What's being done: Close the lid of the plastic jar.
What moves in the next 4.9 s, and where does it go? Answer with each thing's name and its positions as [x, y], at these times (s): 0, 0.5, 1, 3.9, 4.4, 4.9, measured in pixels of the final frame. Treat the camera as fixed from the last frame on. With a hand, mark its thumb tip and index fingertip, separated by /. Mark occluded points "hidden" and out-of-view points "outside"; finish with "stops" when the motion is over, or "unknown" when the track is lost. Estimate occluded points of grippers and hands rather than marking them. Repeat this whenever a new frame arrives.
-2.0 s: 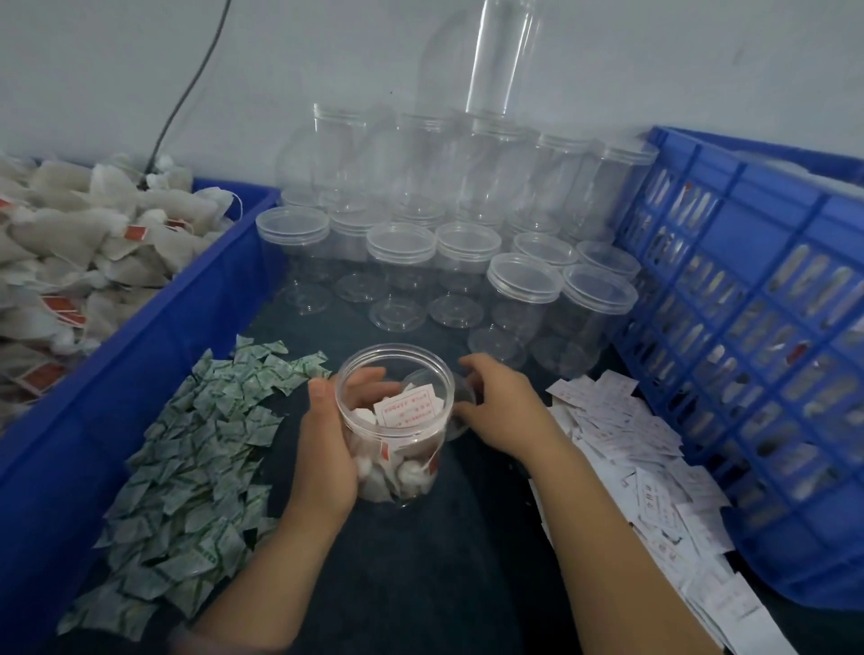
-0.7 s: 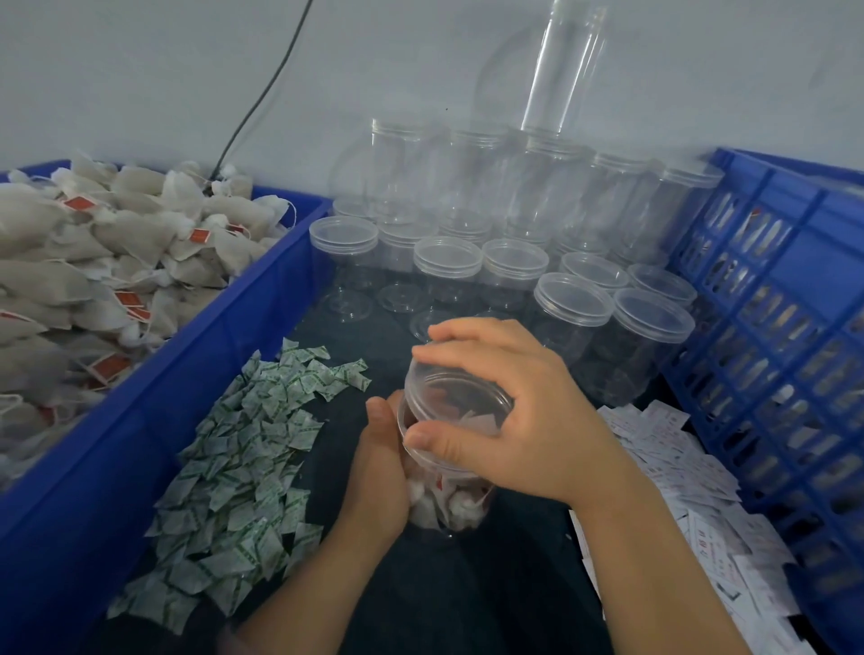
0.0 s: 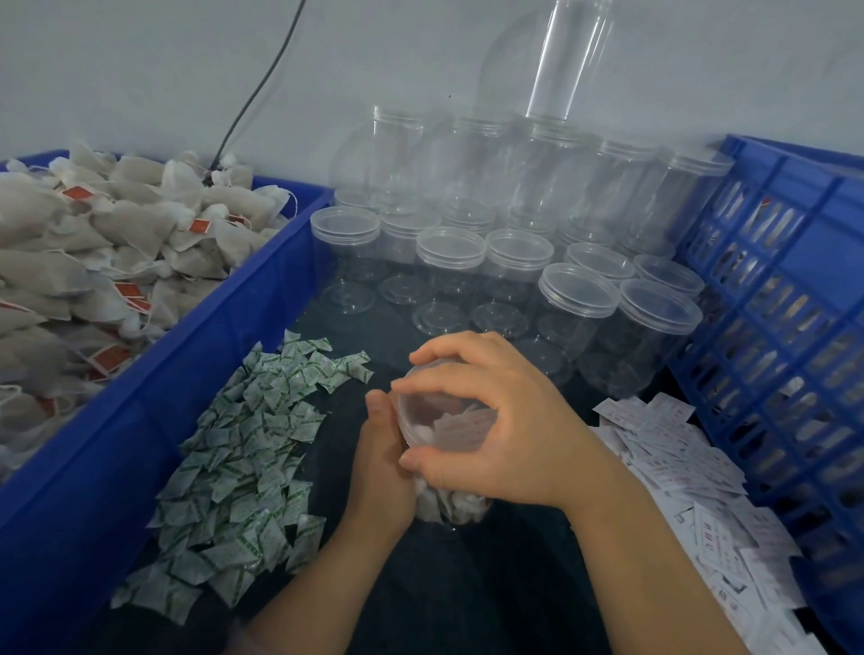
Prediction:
clear round plastic lid: [448, 405] [448, 411] [453, 406] [460, 433] [456, 435] [454, 406]
right hand: [399, 460]/[385, 388] [384, 462]/[380, 384] [397, 471]/[417, 374] [411, 501]/[380, 383] [388, 491]/[383, 396] [458, 539]/[469, 412]

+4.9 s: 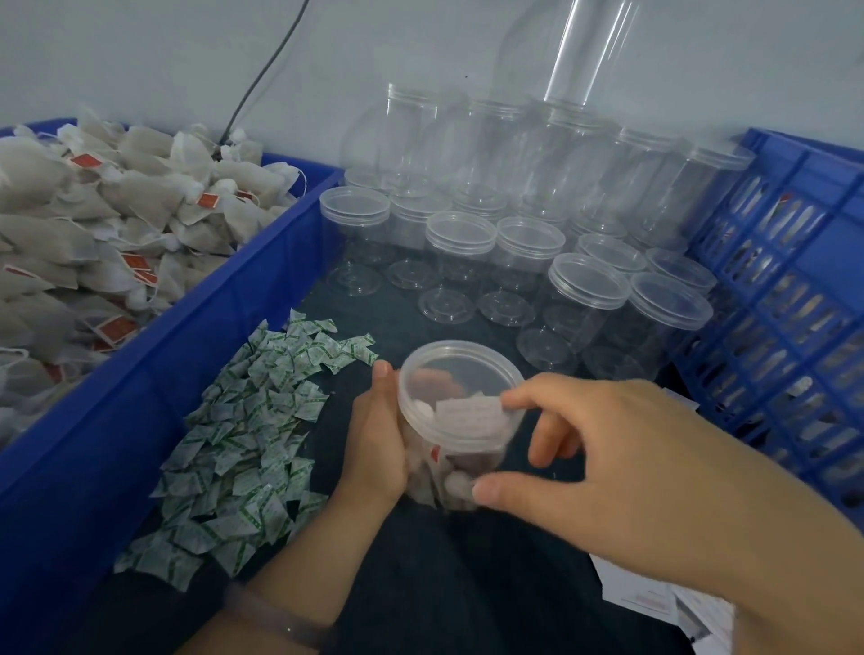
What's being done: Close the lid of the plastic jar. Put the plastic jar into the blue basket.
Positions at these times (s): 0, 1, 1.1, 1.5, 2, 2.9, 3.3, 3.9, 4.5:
clear plastic jar: [455, 443] [469, 463] [483, 457] [473, 443] [473, 435] outside outside outside outside
clear round plastic lid: [460, 390] [477, 395] [500, 386] [486, 389] [482, 384] hidden outside outside outside
left hand: [389, 358]/[458, 378] [418, 361]/[491, 386] [499, 421]/[499, 381] [505, 496]/[474, 394] [508, 491]/[476, 385] unknown
right hand: [465, 518]/[477, 396] [408, 429]/[412, 352] [432, 428]/[429, 355] [422, 418]/[424, 348] [412, 405]/[427, 337] unknown

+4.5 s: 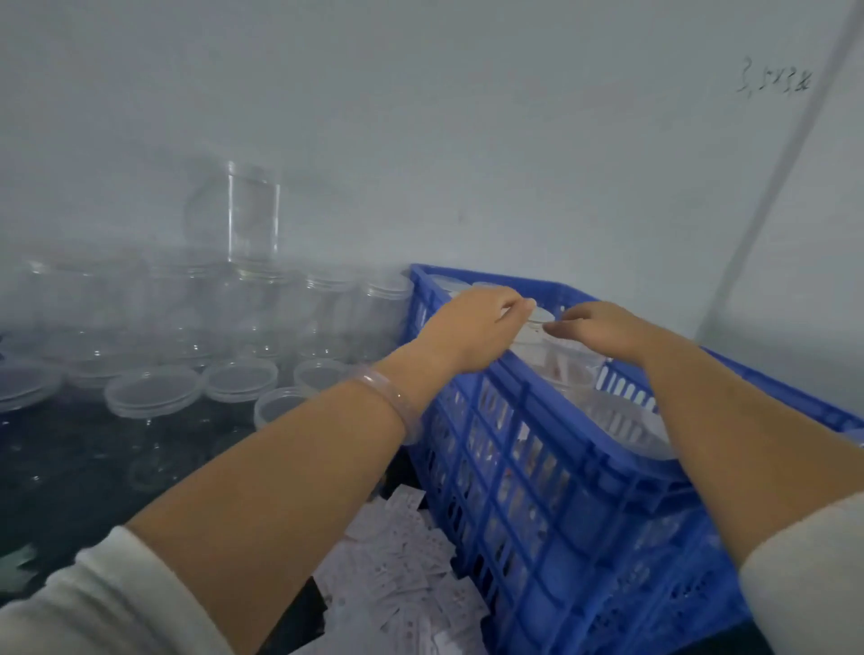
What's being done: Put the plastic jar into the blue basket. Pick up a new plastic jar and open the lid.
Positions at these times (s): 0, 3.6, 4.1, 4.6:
clear round plastic lid: hidden [62, 595] [76, 579] [61, 592]
right hand: [541, 322]/[550, 323] outside outside/[39, 503] outside

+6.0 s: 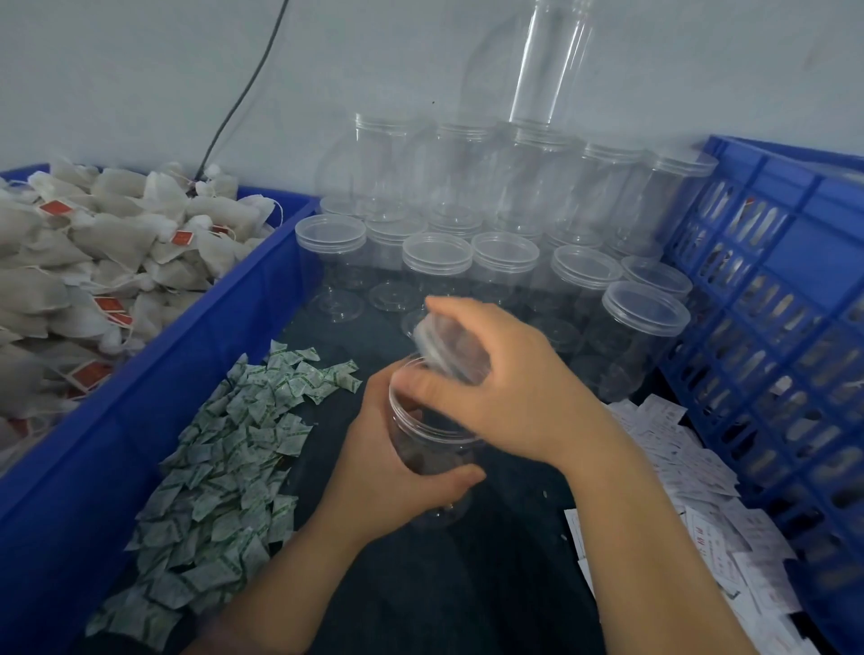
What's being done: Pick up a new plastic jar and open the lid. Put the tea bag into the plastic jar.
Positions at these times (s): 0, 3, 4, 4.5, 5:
clear plastic jar: [436, 450] [348, 478] [341, 477] stops
clear round plastic lid: [454, 348] [468, 410] stops
white tea bag with red tag: hidden [294, 291] [335, 469] [336, 511] [336, 511]
left hand: [483, 475]/[439, 357] [297, 258]/[322, 239] [358, 399]/[374, 363] unknown
right hand: [397, 379]/[412, 288] [419, 410]/[341, 411] [412, 396]/[336, 405] [408, 410]/[336, 410] [406, 410]/[335, 413]

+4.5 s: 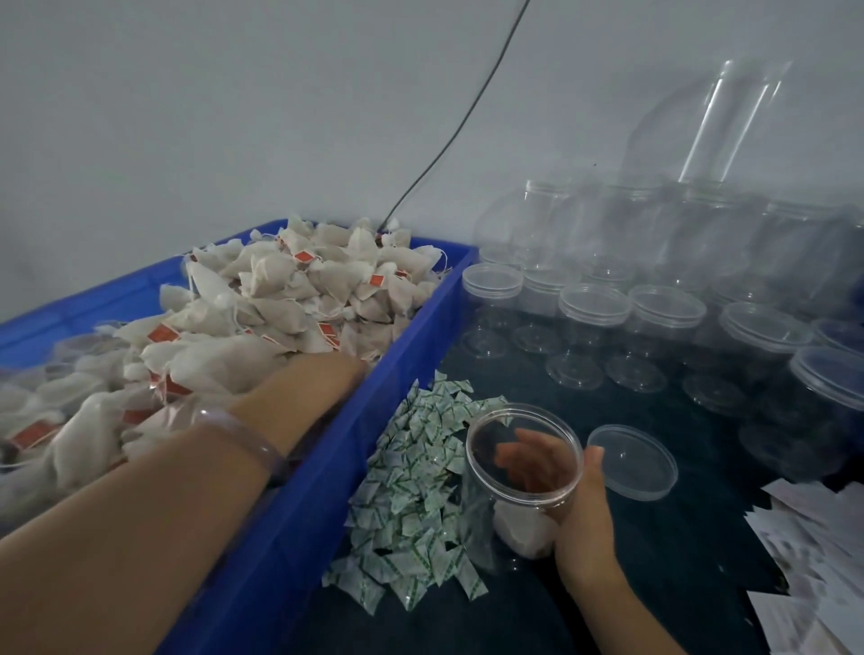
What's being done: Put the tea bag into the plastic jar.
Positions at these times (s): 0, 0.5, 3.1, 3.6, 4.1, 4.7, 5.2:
white tea bag with red tag: hidden hidden hidden [355, 330] [517, 401] [521, 477] [527, 473]

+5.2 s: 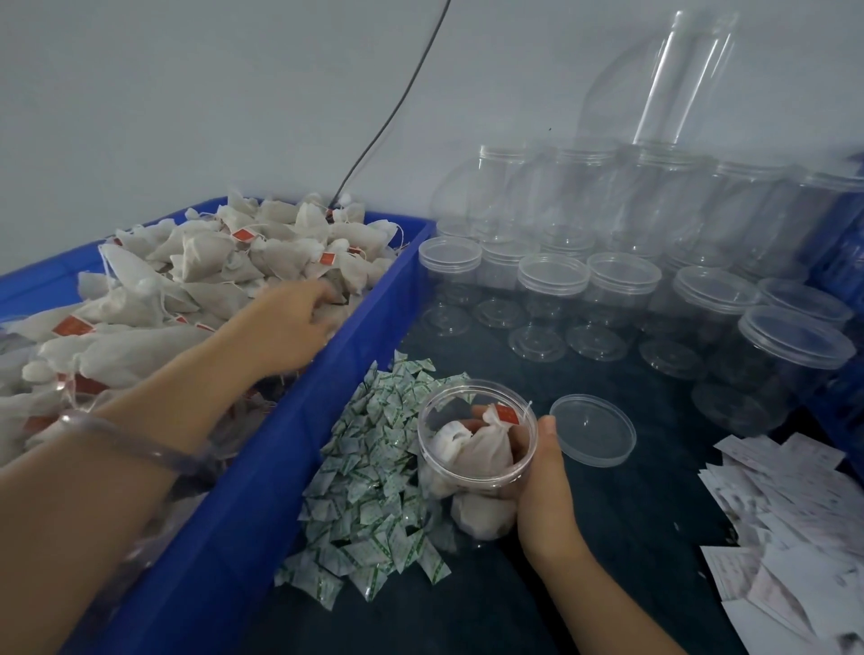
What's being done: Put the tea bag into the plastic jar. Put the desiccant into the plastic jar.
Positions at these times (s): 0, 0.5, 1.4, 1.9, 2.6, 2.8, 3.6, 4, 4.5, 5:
clear plastic jar: [473, 471] [473, 473] [472, 472] [475, 472] [475, 470] [474, 472] [474, 473] [472, 475] [476, 476] [541, 489]
white tea bag with red tag: hidden hidden [290, 310] [481, 426] [458, 494] [458, 494] [458, 494] [458, 494] hidden hidden
white tea bag with red tag: hidden hidden hidden hidden hidden hidden [310, 326] [487, 415] [520, 449] [549, 479]
left hand: [328, 310]/[332, 296] [310, 369]/[306, 351] [281, 292]/[273, 296] [482, 418]/[487, 405] [492, 330]/[503, 345] [319, 308]/[312, 307] [325, 312]/[305, 301] [513, 433]/[505, 398] [544, 448]/[460, 489] [445, 538]/[465, 524]
right hand: [534, 409]/[462, 416] [535, 417]/[459, 417] [535, 413]/[460, 414] [537, 408]/[461, 409] [537, 417]/[459, 424] [538, 418]/[464, 420] [535, 418]/[463, 419] [540, 403]/[464, 416] [543, 404]/[464, 420] [615, 429]/[541, 434]

